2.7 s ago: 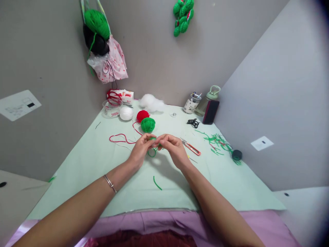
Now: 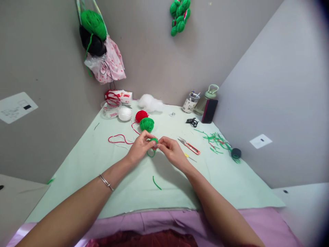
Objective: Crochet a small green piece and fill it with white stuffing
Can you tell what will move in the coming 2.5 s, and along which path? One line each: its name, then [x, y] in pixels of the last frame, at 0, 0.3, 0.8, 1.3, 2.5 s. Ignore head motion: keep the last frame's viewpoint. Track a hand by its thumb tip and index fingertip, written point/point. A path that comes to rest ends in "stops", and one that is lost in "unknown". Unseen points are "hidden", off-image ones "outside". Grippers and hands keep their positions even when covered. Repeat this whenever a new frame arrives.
left hand: [158, 143]/[152, 140] [155, 143]/[150, 141] [159, 140]/[154, 140] [154, 141]/[149, 138] [159, 140]/[160, 134]
right hand: [156, 145]/[157, 150] [154, 149]/[156, 151] [156, 141]/[160, 147] [153, 147]/[154, 152] [156, 137]/[162, 148]

